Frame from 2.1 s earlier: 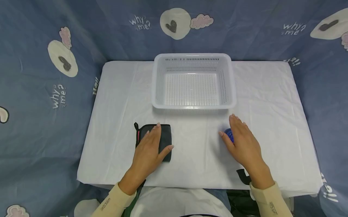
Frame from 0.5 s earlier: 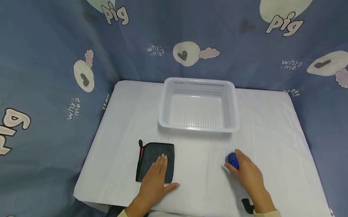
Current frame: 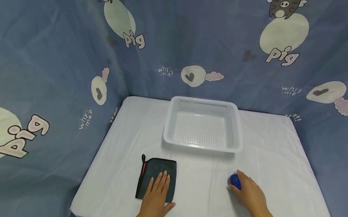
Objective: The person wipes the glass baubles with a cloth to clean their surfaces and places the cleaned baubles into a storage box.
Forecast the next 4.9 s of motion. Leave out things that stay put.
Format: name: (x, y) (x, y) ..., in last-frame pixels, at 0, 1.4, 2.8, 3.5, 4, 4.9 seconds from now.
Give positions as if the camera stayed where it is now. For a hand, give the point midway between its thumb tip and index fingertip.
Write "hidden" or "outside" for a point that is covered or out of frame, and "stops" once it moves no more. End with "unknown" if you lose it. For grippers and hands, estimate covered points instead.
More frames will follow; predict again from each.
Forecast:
dark gray cleaning cloth: (156, 177) (162, 169) (186, 178) (183, 175) (184, 178) (183, 180)
blue glass bauble: (235, 181) (237, 179) (202, 176) (189, 172) (189, 175) (188, 176)
left hand: (168, 189) (160, 179) (177, 169) (176, 172) (176, 169) (175, 167)
right hand: (227, 178) (229, 174) (194, 175) (184, 172) stops

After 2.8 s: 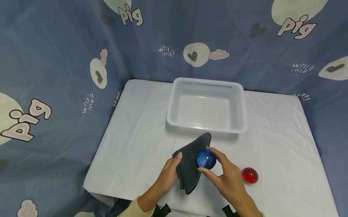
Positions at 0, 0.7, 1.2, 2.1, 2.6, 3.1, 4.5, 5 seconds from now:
blue glass bauble: (206, 160) (194, 156) (194, 158) (193, 159) (193, 157) (193, 157) (190, 153) (191, 155)
left hand: (181, 153) (180, 156) (180, 153) (179, 151) (179, 148) stops
right hand: (198, 158) (188, 155) (188, 154) (187, 156) (187, 156) (189, 153) (184, 154) (187, 151)

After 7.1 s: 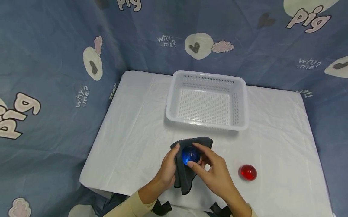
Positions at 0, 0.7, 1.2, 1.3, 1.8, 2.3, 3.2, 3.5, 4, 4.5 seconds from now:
right hand: (184, 154) (182, 156) (178, 156) (179, 155) (179, 158) (177, 155) (182, 153) (185, 154) (183, 154) (185, 149)

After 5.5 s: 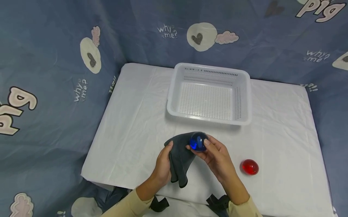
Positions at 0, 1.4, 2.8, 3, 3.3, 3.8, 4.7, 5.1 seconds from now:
dark gray cleaning cloth: (181, 157) (174, 155) (172, 155) (172, 155) (172, 154) (172, 154) (176, 155) (178, 154)
blue glass bauble: (198, 142) (215, 105) stops
left hand: (172, 140) (161, 140) (159, 141) (158, 141) (158, 141) (157, 141) (161, 141) (164, 141)
right hand: (194, 138) (208, 102) (205, 102) (205, 103) (205, 103) (208, 100) (239, 114) (249, 134)

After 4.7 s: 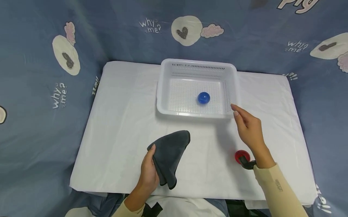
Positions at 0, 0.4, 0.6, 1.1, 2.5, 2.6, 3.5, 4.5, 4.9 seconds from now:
dark gray cleaning cloth: (169, 154) (171, 154) (171, 154) (173, 156) (171, 159) (171, 159) (172, 159) (164, 161) (163, 162)
red glass bauble: (243, 157) (243, 157) (243, 157) (243, 157) (241, 155) (240, 155) (207, 153) (172, 157) (171, 155)
right hand: (228, 109) (239, 127) (240, 135) (241, 152) (234, 155) (233, 155) (199, 152) (164, 159) (164, 158)

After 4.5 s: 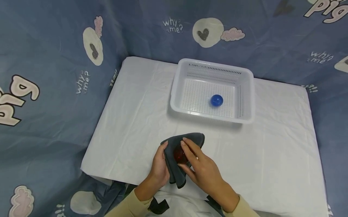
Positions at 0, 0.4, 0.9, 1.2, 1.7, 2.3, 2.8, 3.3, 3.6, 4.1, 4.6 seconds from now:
red glass bauble: (182, 154) (181, 152) (181, 153) (179, 152) (181, 152) (180, 151) (186, 150) (183, 149) (185, 149) (183, 147) (182, 149)
left hand: (168, 140) (167, 140) (170, 141) (170, 139) (172, 138) (169, 136) (172, 136) (168, 135) (172, 134) (168, 133) (169, 134)
right hand: (175, 153) (176, 152) (177, 152) (174, 152) (175, 151) (177, 152) (182, 148) (177, 150) (179, 148) (178, 147) (178, 150)

